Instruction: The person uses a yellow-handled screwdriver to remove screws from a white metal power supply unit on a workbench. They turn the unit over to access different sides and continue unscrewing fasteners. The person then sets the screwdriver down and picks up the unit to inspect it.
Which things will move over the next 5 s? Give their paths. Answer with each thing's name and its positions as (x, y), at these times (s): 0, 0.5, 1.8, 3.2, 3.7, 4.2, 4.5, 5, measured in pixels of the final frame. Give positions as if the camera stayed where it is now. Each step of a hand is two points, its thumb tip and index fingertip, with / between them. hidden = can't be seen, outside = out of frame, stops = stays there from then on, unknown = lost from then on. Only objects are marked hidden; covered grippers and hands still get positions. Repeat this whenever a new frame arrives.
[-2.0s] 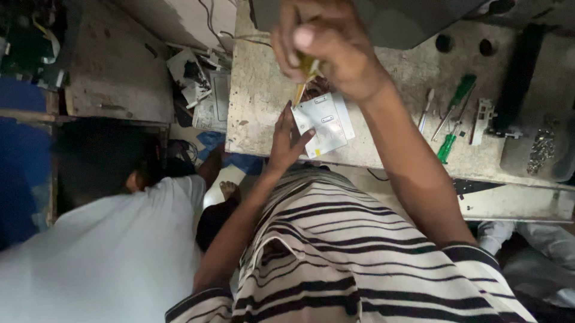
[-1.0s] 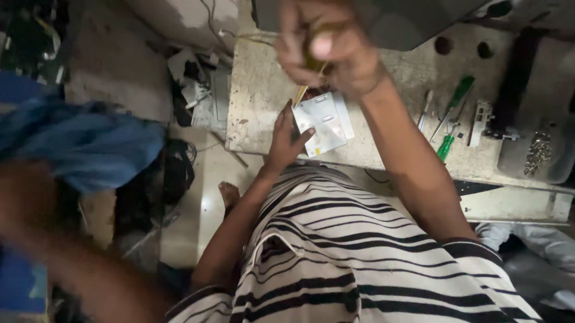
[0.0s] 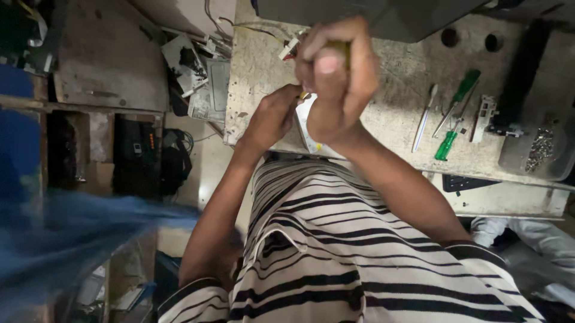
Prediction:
yellow-handled screwdriver: (322, 72) (330, 62) (319, 68) (320, 64) (319, 77) (317, 66) (323, 67) (324, 66)
white metal power supply unit: (316, 127) (325, 118) stops
left hand: (292, 105)/(304, 86) (302, 98)/(300, 86) (301, 97)/(302, 87) (306, 93)/(304, 74) (307, 91)/(306, 73) (307, 88)/(307, 70) (307, 89)/(308, 68) (305, 88)/(306, 77)
right hand: (332, 59)/(319, 51) (356, 29)/(330, 50) (326, 28)/(308, 59) (321, 29)/(320, 65) (343, 19)/(323, 45) (328, 21)/(311, 32) (326, 31)/(319, 63) (341, 23)/(320, 46)

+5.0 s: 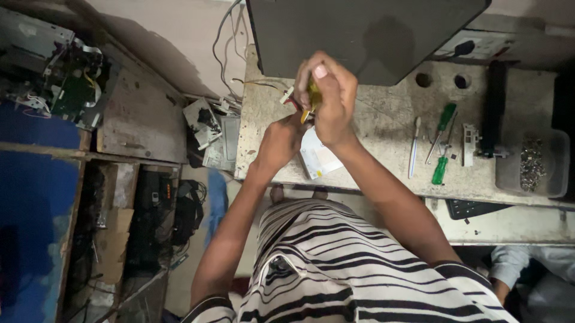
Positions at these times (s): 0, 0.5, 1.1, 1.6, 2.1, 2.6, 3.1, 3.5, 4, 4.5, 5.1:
yellow-handled screwdriver: (313, 97) (309, 95) (308, 96) (307, 100) (307, 105) (308, 108) (306, 100) (309, 97) (309, 108) (308, 107) (303, 106)
left hand: (304, 126)/(304, 116) (306, 126)/(302, 119) (308, 126)/(304, 114) (306, 129)/(304, 116) (306, 132)/(302, 126) (306, 130)/(304, 118) (307, 128)/(303, 113) (307, 128)/(302, 117) (308, 131)/(299, 130) (305, 129)/(300, 119) (306, 128)/(299, 121)
right hand: (321, 64)/(308, 83) (318, 68)/(312, 69) (305, 77)/(303, 90) (301, 80)/(308, 98) (301, 86)/(299, 103) (312, 81)/(303, 88) (312, 75)/(300, 80) (310, 68)/(303, 92) (305, 93)/(306, 113) (316, 70)/(302, 81) (307, 63)/(299, 84)

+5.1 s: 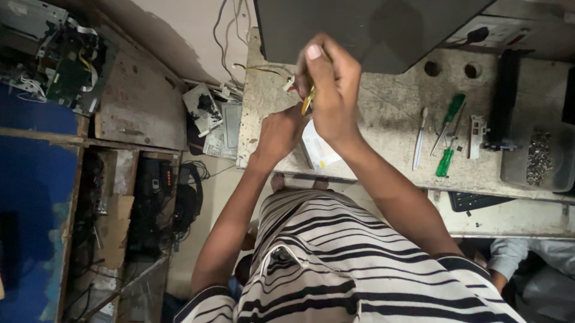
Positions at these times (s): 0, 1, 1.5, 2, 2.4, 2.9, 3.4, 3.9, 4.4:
left hand: (309, 117)/(302, 110) (311, 117)/(302, 110) (311, 119)/(301, 119) (304, 120)/(304, 105) (304, 119)/(299, 114) (305, 118)/(298, 115) (308, 117)/(300, 116) (311, 120)/(300, 123) (306, 118)/(300, 116)
right hand: (314, 49)/(304, 71) (302, 60)/(296, 81) (299, 86)/(315, 107) (319, 62)/(314, 76) (300, 71)/(295, 80) (295, 76)/(302, 98) (307, 81)/(311, 96) (302, 102)/(311, 111) (315, 74)/(302, 84)

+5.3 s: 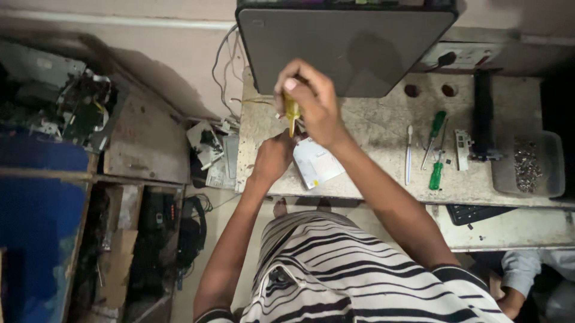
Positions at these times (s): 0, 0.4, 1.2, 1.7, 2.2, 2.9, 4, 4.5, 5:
yellow-handled screwdriver: (291, 108) (307, 105) (299, 112) (298, 110) (303, 115) (433, 177) (468, 218) (459, 213) (435, 181)
left hand: (292, 143)/(292, 137) (293, 139)/(293, 137) (286, 153)/(288, 147) (288, 153)/(290, 144) (288, 155)/(290, 147) (288, 145)/(287, 141) (315, 134)/(314, 117) (314, 124)/(315, 109) (276, 149)/(274, 138)
right hand: (289, 82)/(283, 92) (310, 69)/(308, 92) (295, 86)/(289, 104) (297, 91)/(289, 92) (305, 88)/(294, 101) (530, 169)/(497, 168) (548, 223)/(514, 225) (531, 208)/(496, 218) (563, 190)/(506, 187)

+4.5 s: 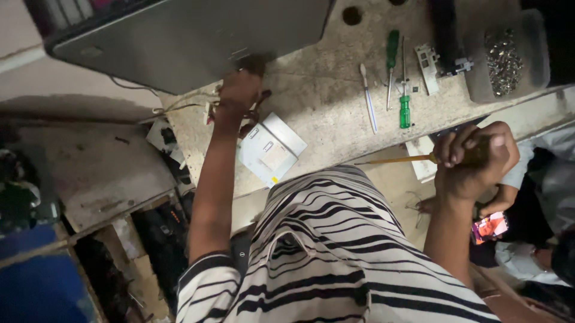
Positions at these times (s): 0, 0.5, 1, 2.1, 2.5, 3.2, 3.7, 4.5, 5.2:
yellow-handled screwdriver: (433, 158) (399, 134) (330, 137) (233, 168) (228, 160) (240, 159) (229, 175) (235, 154) (242, 164)
white metal power supply unit: (270, 150) (270, 150) (278, 141) (280, 144) (282, 141) (280, 143) (274, 158) stops
left hand: (264, 89)/(259, 71) (230, 142)/(223, 133) (282, 164)/(243, 134) (299, 173)/(247, 135) (298, 170)/(247, 135) (298, 168)/(246, 133) (272, 157)/(273, 143) (267, 146)/(263, 140) (263, 149)/(265, 142)
right hand: (508, 137)/(474, 151) (540, 115)/(476, 126) (405, 99)/(377, 115) (226, 147)/(238, 149) (218, 149)/(230, 141) (240, 154)/(252, 157) (217, 167)/(240, 174) (221, 131)/(248, 146) (234, 156)/(256, 157)

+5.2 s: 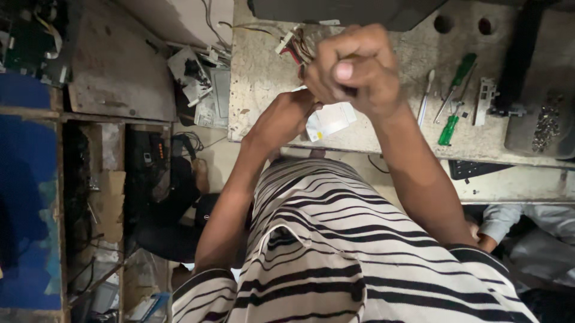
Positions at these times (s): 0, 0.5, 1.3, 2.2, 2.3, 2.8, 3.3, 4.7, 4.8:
yellow-handled screwdriver: (337, 88) (333, 96) (332, 83) (326, 68) (329, 74) (328, 78) (339, 66) (342, 83) (335, 71)
left hand: (314, 106)/(317, 101) (306, 127)/(319, 113) (308, 109)/(310, 107) (313, 107)/(316, 90) (314, 109)/(317, 95) (317, 107)/(313, 98) (309, 108)/(311, 98) (303, 114)/(311, 98) (299, 120)/(313, 103)
right hand: (345, 71)/(347, 90) (335, 87)/(337, 106) (340, 66)/(339, 97) (340, 43)/(326, 51) (349, 54)/(328, 62) (343, 55)/(327, 71) (343, 70)/(334, 84) (355, 60)/(341, 85) (358, 59)/(328, 70)

